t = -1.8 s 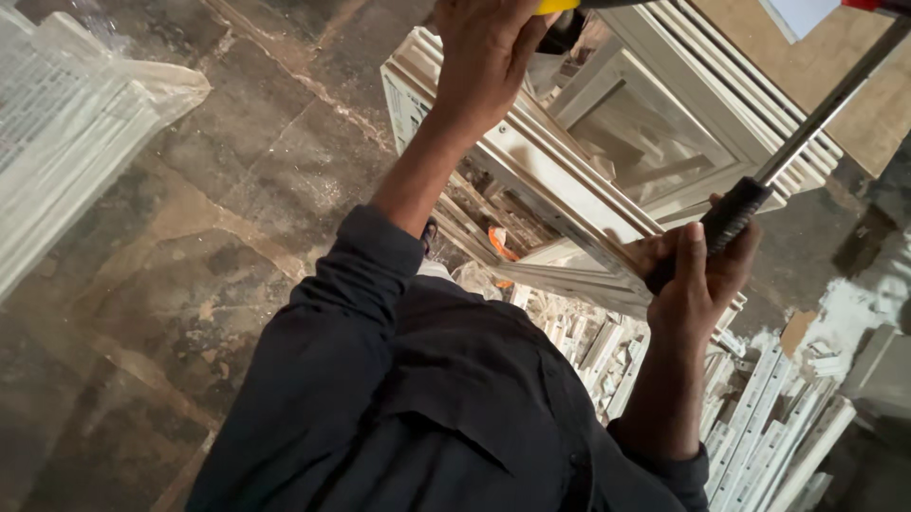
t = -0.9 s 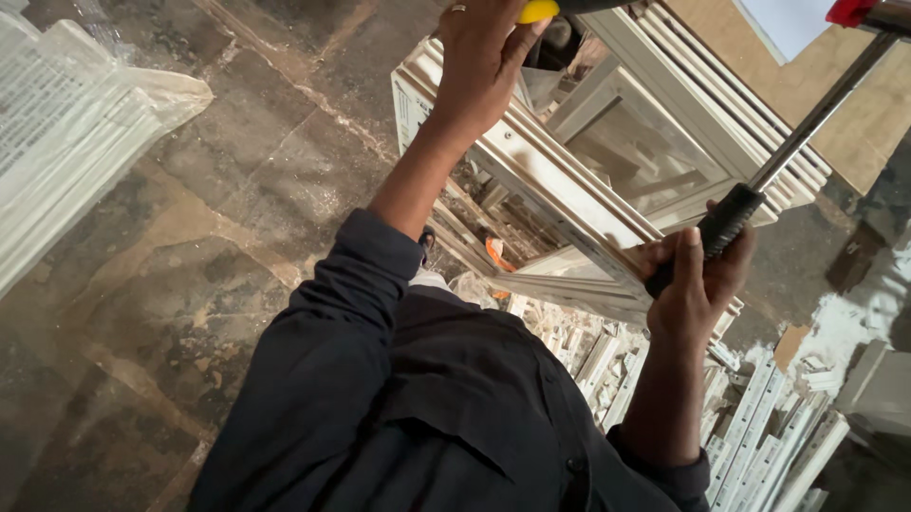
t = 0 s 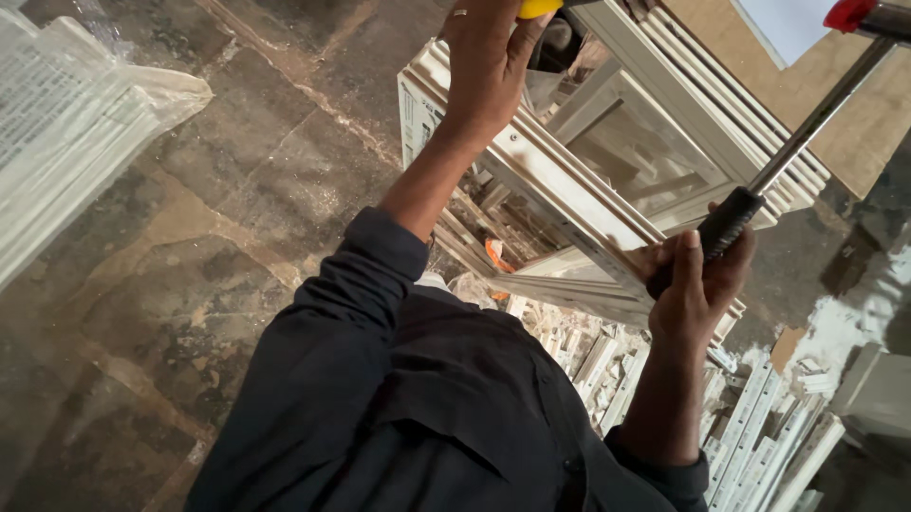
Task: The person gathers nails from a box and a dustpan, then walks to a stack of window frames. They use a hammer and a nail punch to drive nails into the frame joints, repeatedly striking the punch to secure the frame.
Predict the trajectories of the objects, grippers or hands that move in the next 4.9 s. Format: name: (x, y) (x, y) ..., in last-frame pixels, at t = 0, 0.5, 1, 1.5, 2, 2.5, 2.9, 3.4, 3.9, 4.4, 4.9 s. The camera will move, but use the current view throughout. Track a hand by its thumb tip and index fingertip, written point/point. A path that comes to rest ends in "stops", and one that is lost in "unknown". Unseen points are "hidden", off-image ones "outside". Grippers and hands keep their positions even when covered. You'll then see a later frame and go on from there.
steel-shafted hammer with black grip and red face: (772, 169) (784, 178) (741, 148) (863, 185) (689, 134) (767, 151) (745, 150) (734, 148) (830, 164) (881, 223) (823, 189)
chisel with yellow and black handle: (538, 7) (530, 3) (531, 11) (526, 12) (495, 8) (578, 39) (556, 40) (544, 34) stops
left hand: (544, 17)/outside (542, 11)/outside (540, 22)/outside (539, 16)/outside (525, 5)/outside (566, 50)/(577, 3) (562, 54)/(560, 21) (557, 43)/(550, 20) (552, 39)/(545, 12) (559, 35)/(546, 8) (562, 38)/(547, 15)
right hand: (691, 232)/(717, 208) (705, 245)/(749, 220) (697, 219)/(744, 178) (730, 222)/(779, 193) (671, 217)/(710, 180) (706, 206)/(724, 182) (688, 207)/(705, 189) (687, 211)/(708, 194) (747, 224)/(798, 188) (774, 225)/(824, 200) (744, 214)/(773, 195)

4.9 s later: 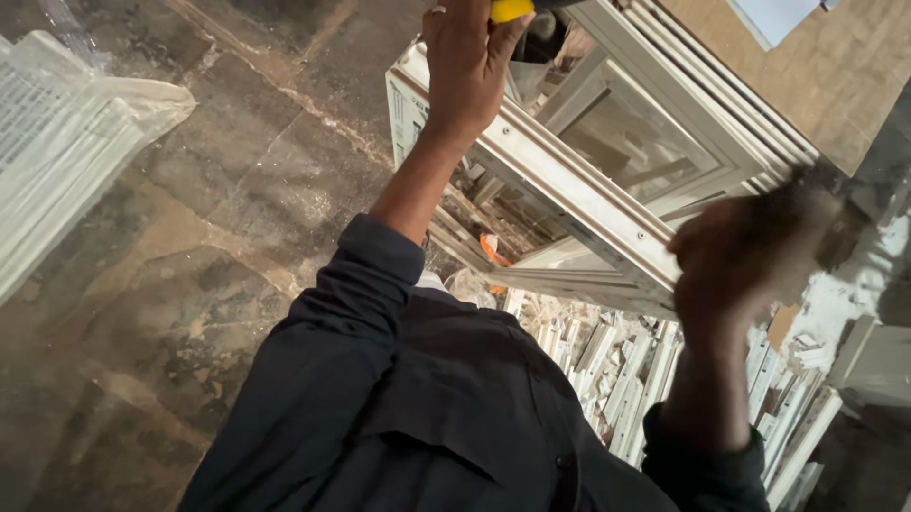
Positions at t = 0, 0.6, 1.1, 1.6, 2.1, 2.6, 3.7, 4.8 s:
steel-shafted hammer with black grip and red face: (817, 176) (742, 133) (871, 180) (888, 212) (705, 152) (714, 148) (776, 155) (734, 139)
chisel with yellow and black handle: (512, 9) (512, 6) (506, 4) (506, 6) (512, 21) (515, 27) (519, 32) (540, 38)
left hand: (527, 18)/outside (526, 22)/outside (525, 13)/outside (524, 13)/outside (528, 31)/(510, 6) (532, 34)/(514, 9) (530, 39)/(519, 7) (536, 46)/outside
right hand: (731, 206)/(762, 185) (699, 212)/(728, 181) (753, 227)/(804, 199) (732, 219)/(789, 179) (699, 231)/(720, 193) (679, 222)/(716, 188) (698, 216)/(740, 196) (679, 203)/(700, 182)

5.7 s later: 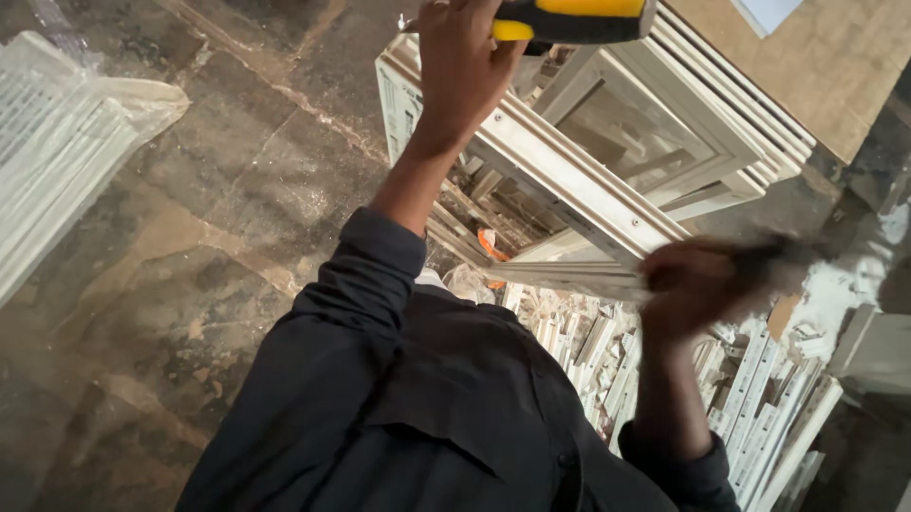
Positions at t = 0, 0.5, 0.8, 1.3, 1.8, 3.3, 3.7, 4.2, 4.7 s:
steel-shafted hammer with black grip and red face: (811, 253) (804, 172) (766, 135) (718, 144) (716, 147) (710, 154) (707, 155) (706, 153) (667, 152)
chisel with yellow and black handle: (518, 20) (517, 32) (518, 47) (352, 38) (350, 46) hidden hidden (376, 21) (415, 23)
left hand: (526, 23)/outside (523, 27)/(510, 2) (505, 49)/(505, 20) (387, 49)/(394, 41) (384, 55)/(386, 51) outside (411, 5)/(393, 34) (407, 13)/(399, 21) (443, 27)/outside
right hand: (698, 249)/(748, 221) (707, 215)/(757, 198) (708, 194)/(718, 180) (672, 201)/(687, 184) (672, 202)/(682, 187) (668, 209)/(677, 196) (665, 210)/(675, 197) (663, 209)/(675, 191) (634, 210)/(651, 187)

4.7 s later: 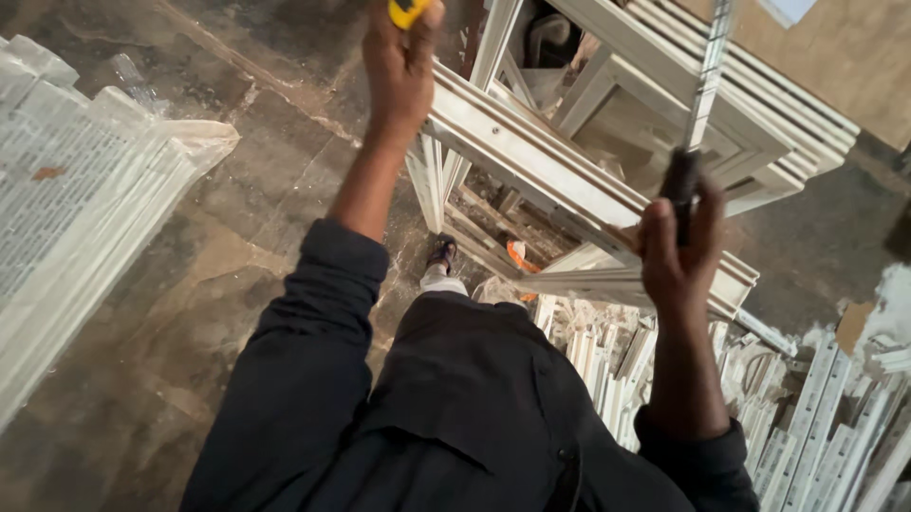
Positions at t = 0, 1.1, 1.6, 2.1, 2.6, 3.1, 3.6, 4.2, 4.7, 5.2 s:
steel-shafted hammer with black grip and red face: (695, 134) (588, 94) (698, 132) (708, 90) (685, 102) (690, 99) (709, 96) stops
chisel with yellow and black handle: (404, 14) (410, 15) (411, 21) (340, 36) (359, 56) (432, 47) (520, 100) (514, 88) (507, 76) (505, 70)
left hand: (432, 15)/outside (435, 20)/outside (431, 28)/(414, 5) (374, 34)/(364, 35) (390, 55)/(390, 55) (453, 55)/(429, 31) (539, 118)/(523, 68) (535, 103)/(513, 62) (524, 86)/(501, 39) (527, 81)/(501, 36)
right hand: (660, 203)/(679, 176) (607, 192)/(641, 131) (645, 206)/(698, 154) (673, 155)/(681, 137) (657, 161)/(664, 148) (661, 164)/(669, 147) (679, 160)/(689, 144) (686, 164)/(689, 152) stops

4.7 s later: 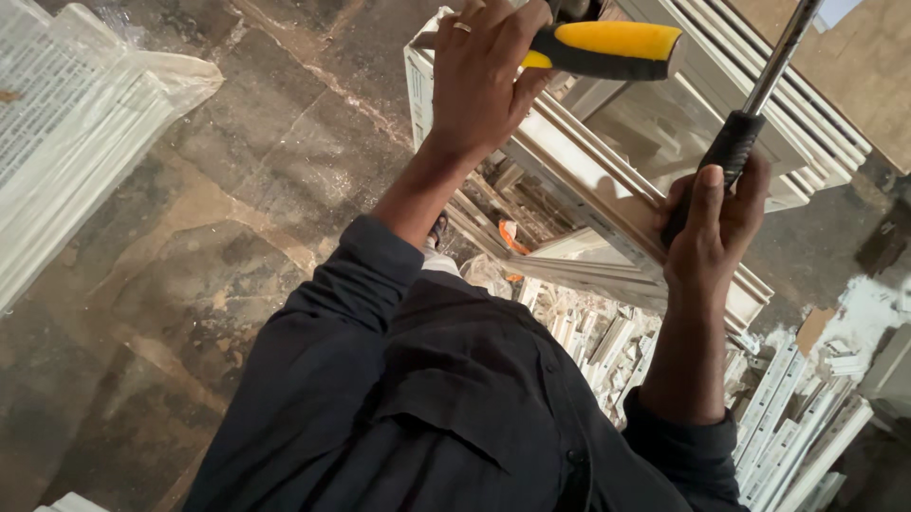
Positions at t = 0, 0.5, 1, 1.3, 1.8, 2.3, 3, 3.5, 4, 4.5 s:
steel-shafted hammer with black grip and red face: (756, 100) (755, 100) (754, 97) (754, 95) (755, 102) (728, 165) (782, 272) (801, 226) (676, 169) (691, 169)
chisel with yellow and black handle: (542, 47) (541, 41) (544, 41) (528, 15) (534, 6) (522, 36) (508, 69) (507, 37) (501, 39) (493, 42)
left hand: (559, 61)/(543, 4) (563, 56)/(543, 0) (564, 56)/outside (554, 40)/outside (558, 13)/outside unknown
right hand: (714, 168)/(720, 152) (714, 169)/(722, 149) (713, 167)/(719, 152) (713, 159)/(721, 139) (713, 172)/(736, 144) (701, 235)/(731, 201) (728, 262)/(767, 234) (718, 249)/(740, 231) (686, 229)/(700, 202) (647, 237)/(674, 203)

